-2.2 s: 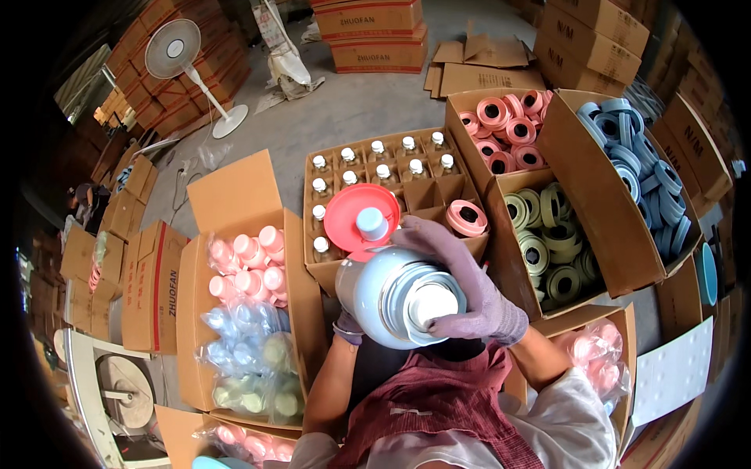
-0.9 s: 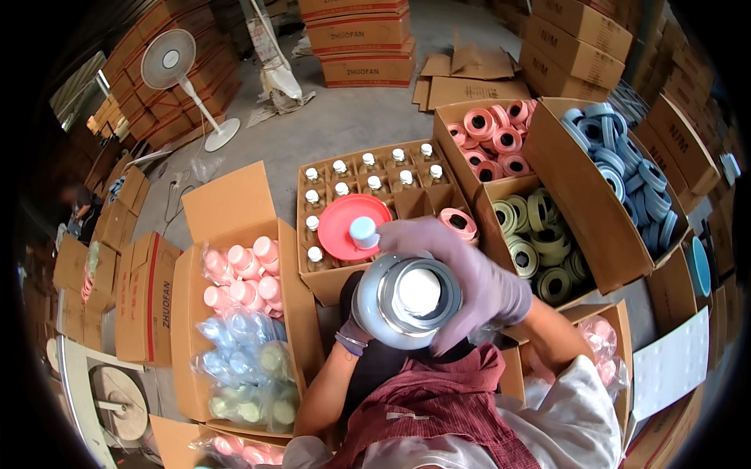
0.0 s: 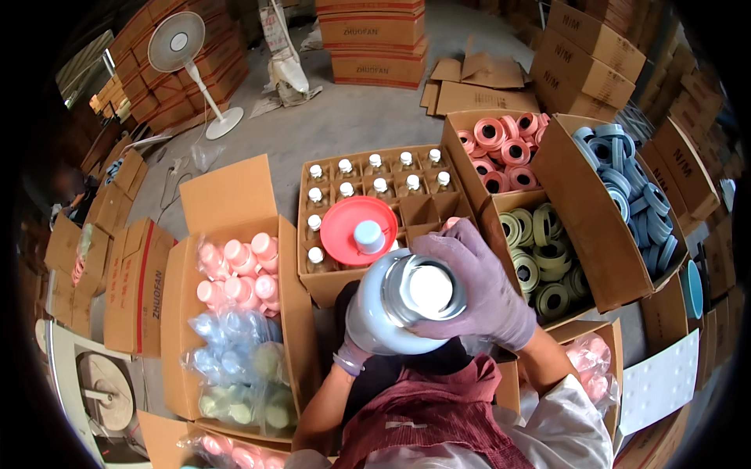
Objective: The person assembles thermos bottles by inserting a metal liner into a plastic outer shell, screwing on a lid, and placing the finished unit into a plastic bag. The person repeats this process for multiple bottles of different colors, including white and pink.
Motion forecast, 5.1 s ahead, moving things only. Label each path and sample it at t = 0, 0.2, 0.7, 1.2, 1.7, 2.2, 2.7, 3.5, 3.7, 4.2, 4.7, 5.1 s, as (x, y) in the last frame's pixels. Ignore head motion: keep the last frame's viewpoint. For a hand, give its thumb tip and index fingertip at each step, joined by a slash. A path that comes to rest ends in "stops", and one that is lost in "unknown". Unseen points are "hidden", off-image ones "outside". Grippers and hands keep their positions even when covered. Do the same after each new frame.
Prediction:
light blue thermos body: (399, 303) (392, 288) (396, 303) (403, 317) (346, 347) (342, 393) (341, 382) (351, 319) (371, 285) (379, 265) (389, 290) (404, 341)
left hand: (426, 317)/(399, 262) (412, 307)/(383, 265) (406, 326)/(388, 290) (403, 316)/(388, 282) (327, 339)/(313, 310) (326, 396)/(312, 373) (340, 388)/(323, 363) (336, 349)/(313, 327) (350, 314)/(332, 292) (385, 283)/(371, 264) (375, 264)/(366, 247) (424, 311)/(409, 298)
right hand: (416, 320)/(417, 243) (391, 293)/(413, 224) (390, 301)/(376, 238) (426, 357)/(404, 261) (420, 352)/(396, 302) (408, 383)/(402, 363) (375, 402)/(370, 352) (405, 322)/(416, 260) (426, 285)/(436, 223) (378, 234)/(380, 183) (422, 324)/(416, 220) (455, 333)/(456, 322)

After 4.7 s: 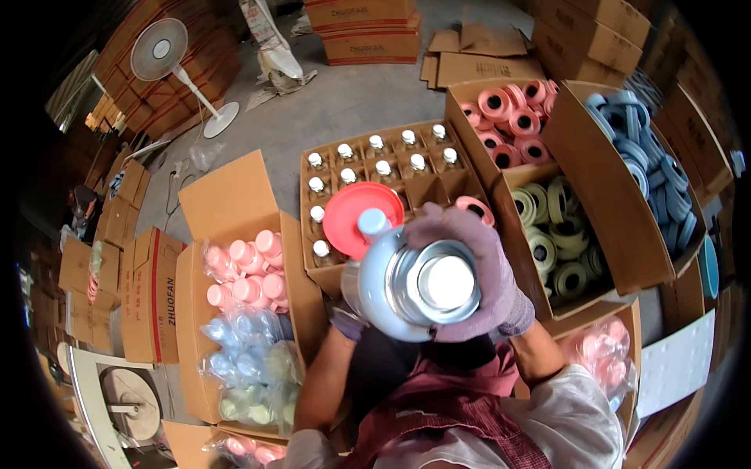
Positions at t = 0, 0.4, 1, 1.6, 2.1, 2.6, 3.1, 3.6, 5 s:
light blue thermos body: (401, 286) (425, 337) (423, 363) (432, 349) (431, 351) (422, 355) stops
blue thermos base with black center: hidden hidden hidden hidden hidden (451, 239) (404, 261) (358, 256) (430, 278)
left hand: (386, 256)/(376, 239) (440, 308)/(424, 293) (433, 342)/(436, 327) (423, 345)/(443, 317) (439, 331)/(436, 311) (445, 279)/(451, 235) (384, 267)/(393, 247) (344, 267)/(348, 237) (413, 336)/(433, 296)
right hand: (433, 342)/(421, 223) (474, 329)/(474, 317) (435, 364)/(377, 329) (511, 193)/(507, 163) (641, 179)/(636, 185) (497, 204)/(486, 218) (415, 281)/(404, 227) (401, 272)/(382, 266) (419, 249)/(407, 249)

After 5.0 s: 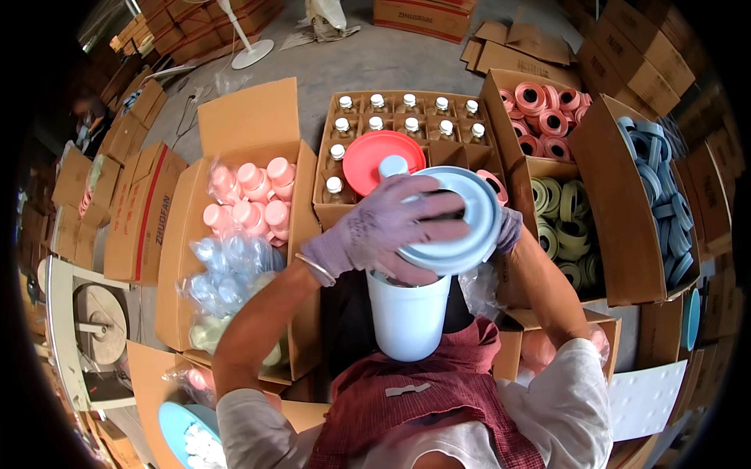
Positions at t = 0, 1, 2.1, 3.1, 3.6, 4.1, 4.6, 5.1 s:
light blue thermos body: (408, 312) (428, 310) (435, 301) (427, 301) (415, 304) (411, 295) (403, 289) (401, 308)
blue thermos base with black center: (447, 220) (468, 272) (505, 306) (427, 242) (395, 241) (401, 234) (393, 241) (401, 263)
left hand: (423, 271)/(456, 226) (403, 264)/(397, 239) (418, 290)/(423, 276) (398, 238)/(403, 224) (429, 263)/(428, 236) (403, 243)/(405, 218) (384, 219)/(387, 205) (402, 257)/(414, 234)
right hand: (439, 195)/(424, 195) (465, 322)/(461, 283) (507, 272)/(493, 258) (455, 250)/(443, 234) (416, 241)/(368, 197) (444, 267)/(392, 223) (439, 268)/(396, 238) (395, 292)/(360, 235)

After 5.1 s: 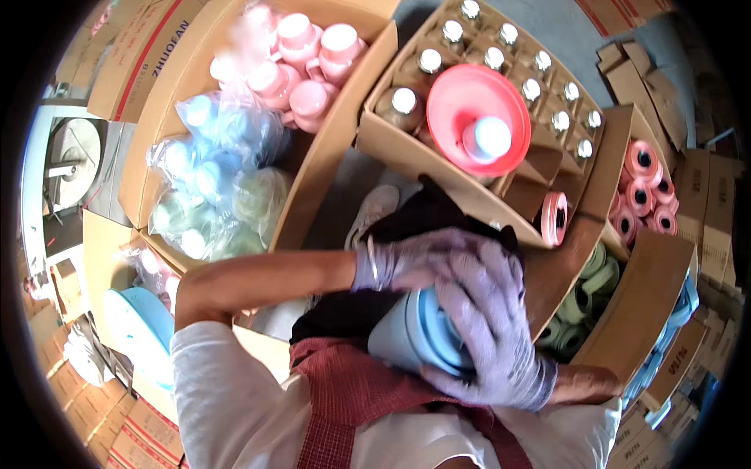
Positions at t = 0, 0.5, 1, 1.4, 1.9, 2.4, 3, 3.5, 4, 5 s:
light blue thermos body: (413, 331) (437, 336) (439, 333) (433, 343) (424, 338) (444, 360) (426, 362) (459, 369) (427, 388) (428, 367)
blue thermos base with black center: (455, 322) (468, 316) (475, 314) (449, 319) (437, 296) (491, 352) (471, 336) (526, 371) (475, 414) (487, 372)
left hand: (453, 288)/(484, 271) (457, 283)/(484, 264) (467, 298)/(479, 279) (431, 307)/(434, 284) (427, 280)/(411, 283) (494, 234)/(508, 213) (493, 291)/(512, 283) (445, 368)/(487, 290) (432, 331)/(437, 322) (408, 389)/(417, 308)
right hand: (431, 368)/(438, 289) (457, 379)/(477, 286) (499, 375)/(523, 249) (497, 317)/(466, 266) (488, 287)/(469, 266) (456, 446)/(491, 365) (444, 422)/(467, 340) (491, 434)/(522, 364) (451, 445)/(469, 395) (467, 408)/(490, 330)

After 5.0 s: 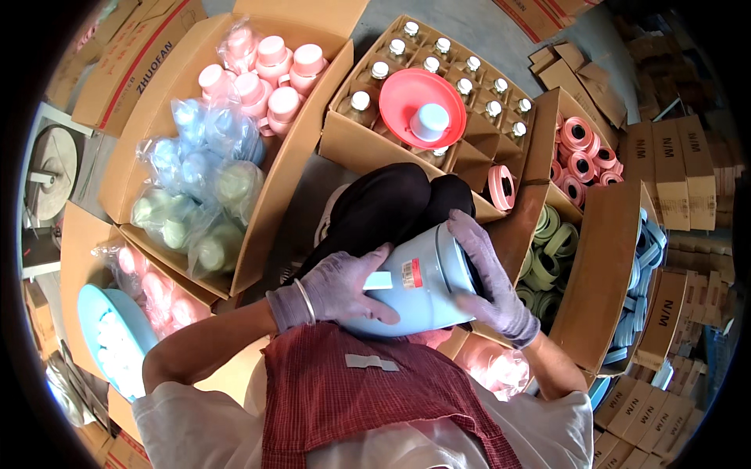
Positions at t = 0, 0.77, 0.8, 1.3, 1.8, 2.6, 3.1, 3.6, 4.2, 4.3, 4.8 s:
light blue thermos body: (408, 285) (390, 252) (390, 252) (403, 251) (394, 264) (392, 263) (411, 276) (413, 279) (420, 270) stops
blue thermos base with black center: (465, 267) (424, 203) (425, 203) (447, 201) (442, 217) (440, 223) (463, 234) (466, 239) (479, 227) stops
left hand: (395, 322)/(388, 243) (430, 214)/(430, 202) (430, 218)/(429, 207) (458, 195)/(463, 187) (446, 221)/(446, 220) (430, 226)/(437, 220) (407, 206)/(430, 183) (371, 275)/(368, 235) (364, 150)/(376, 147) (396, 163)/(409, 155) (400, 164)/(412, 144)
right hand: (457, 312)/(454, 228) (440, 269)/(430, 167) (441, 275)/(428, 173) (467, 276)/(479, 180) (444, 249)/(445, 183) (426, 266)/(429, 185) (501, 229)/(474, 207) (488, 211)/(463, 204) (533, 236)/(519, 205) (527, 218)/(503, 192) (515, 203)/(473, 176)

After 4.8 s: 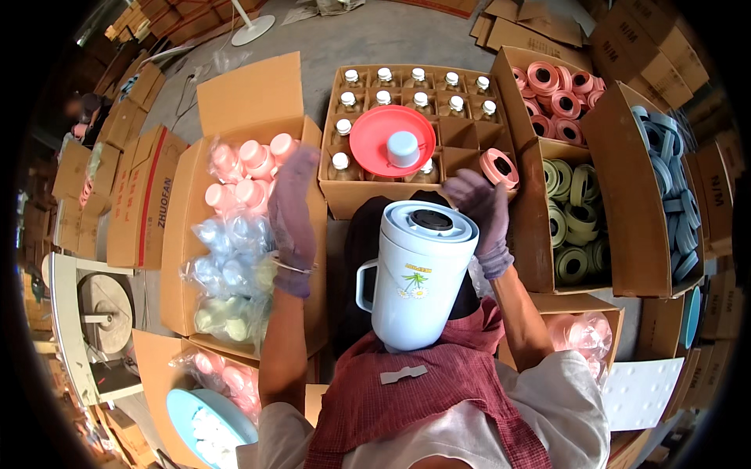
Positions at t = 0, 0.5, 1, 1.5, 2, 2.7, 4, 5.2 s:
light blue thermos body: (420, 279) (407, 275) (410, 279) (399, 281) (405, 287) (416, 289) (407, 270) (417, 276)
blue thermos base with black center: (431, 223) (408, 217) (416, 218) (396, 221) (406, 222) (427, 238) (413, 207) (415, 233)
left hand: (374, 202)/(378, 181) (376, 190)/(389, 174) (380, 203)/(387, 184) (350, 183)/(367, 167) (405, 221)/(407, 201) (433, 240)/(430, 223) (442, 192)/(449, 175) (365, 280)/(376, 270)
right hand: (491, 181)/(445, 179) (474, 184)/(433, 182) (456, 184)/(421, 188) (455, 207)/(450, 192) (440, 192)/(410, 189) (431, 169)/(399, 193) (407, 306)/(373, 224) (405, 155)/(402, 139)

